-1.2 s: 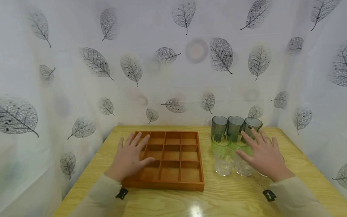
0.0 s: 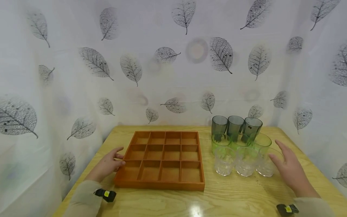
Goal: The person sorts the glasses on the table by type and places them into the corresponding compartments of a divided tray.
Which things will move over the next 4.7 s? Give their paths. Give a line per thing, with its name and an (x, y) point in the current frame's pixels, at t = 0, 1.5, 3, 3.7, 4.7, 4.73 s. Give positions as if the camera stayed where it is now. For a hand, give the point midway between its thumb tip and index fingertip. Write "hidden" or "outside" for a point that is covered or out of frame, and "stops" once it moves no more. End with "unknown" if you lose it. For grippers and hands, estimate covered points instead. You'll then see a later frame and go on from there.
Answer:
clear glass: (267, 164) (268, 163) (278, 154) (250, 143) (203, 135) (202, 135)
right hand: (274, 146) (272, 157) (279, 148) (249, 138) (203, 130) (202, 129)

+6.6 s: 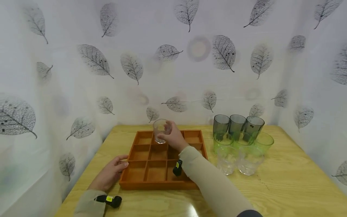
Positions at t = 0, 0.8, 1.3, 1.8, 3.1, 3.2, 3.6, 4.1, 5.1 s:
right hand: (161, 128) (160, 133) (161, 133) (163, 129) (186, 120) (189, 121) (204, 126) (226, 132) (259, 151)

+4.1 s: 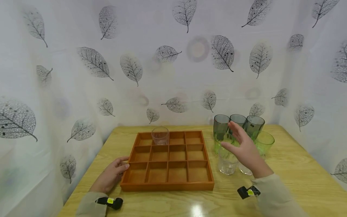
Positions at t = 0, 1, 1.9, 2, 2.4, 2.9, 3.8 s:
clear glass: (246, 169) (246, 169) (251, 162) (250, 162) (251, 161) (253, 164) (255, 156)
right hand: (226, 131) (260, 150) (255, 154) (255, 154) (252, 155) (252, 156) (256, 151)

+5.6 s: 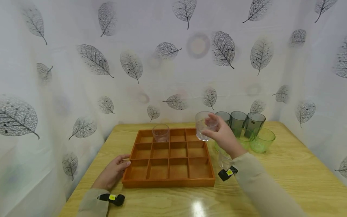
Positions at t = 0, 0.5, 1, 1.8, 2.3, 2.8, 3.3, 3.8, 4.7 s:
clear glass: (205, 126) (191, 125) (182, 124) (179, 131) stops
right hand: (205, 122) (190, 120) (182, 120) (180, 128) (180, 130) (182, 128) (182, 126) (185, 121) (205, 122)

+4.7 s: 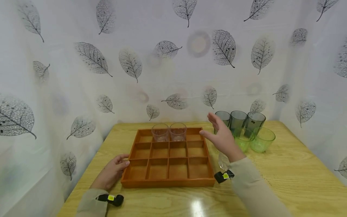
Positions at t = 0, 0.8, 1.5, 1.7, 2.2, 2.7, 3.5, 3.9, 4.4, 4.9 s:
clear glass: (224, 163) (224, 163) (231, 158) (230, 158) (230, 157) (232, 158) (228, 158) (224, 149) (217, 140) (209, 131)
right hand: (205, 121) (231, 139) (232, 149) (233, 149) (231, 150) (231, 152) (227, 152) (223, 145) (216, 135) (209, 125)

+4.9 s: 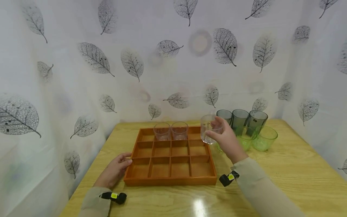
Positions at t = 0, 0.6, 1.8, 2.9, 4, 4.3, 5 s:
clear glass: (210, 129) (199, 123) (197, 130) stops
right hand: (210, 123) (199, 117) (198, 126) (198, 121) (226, 117) (240, 118) (269, 124)

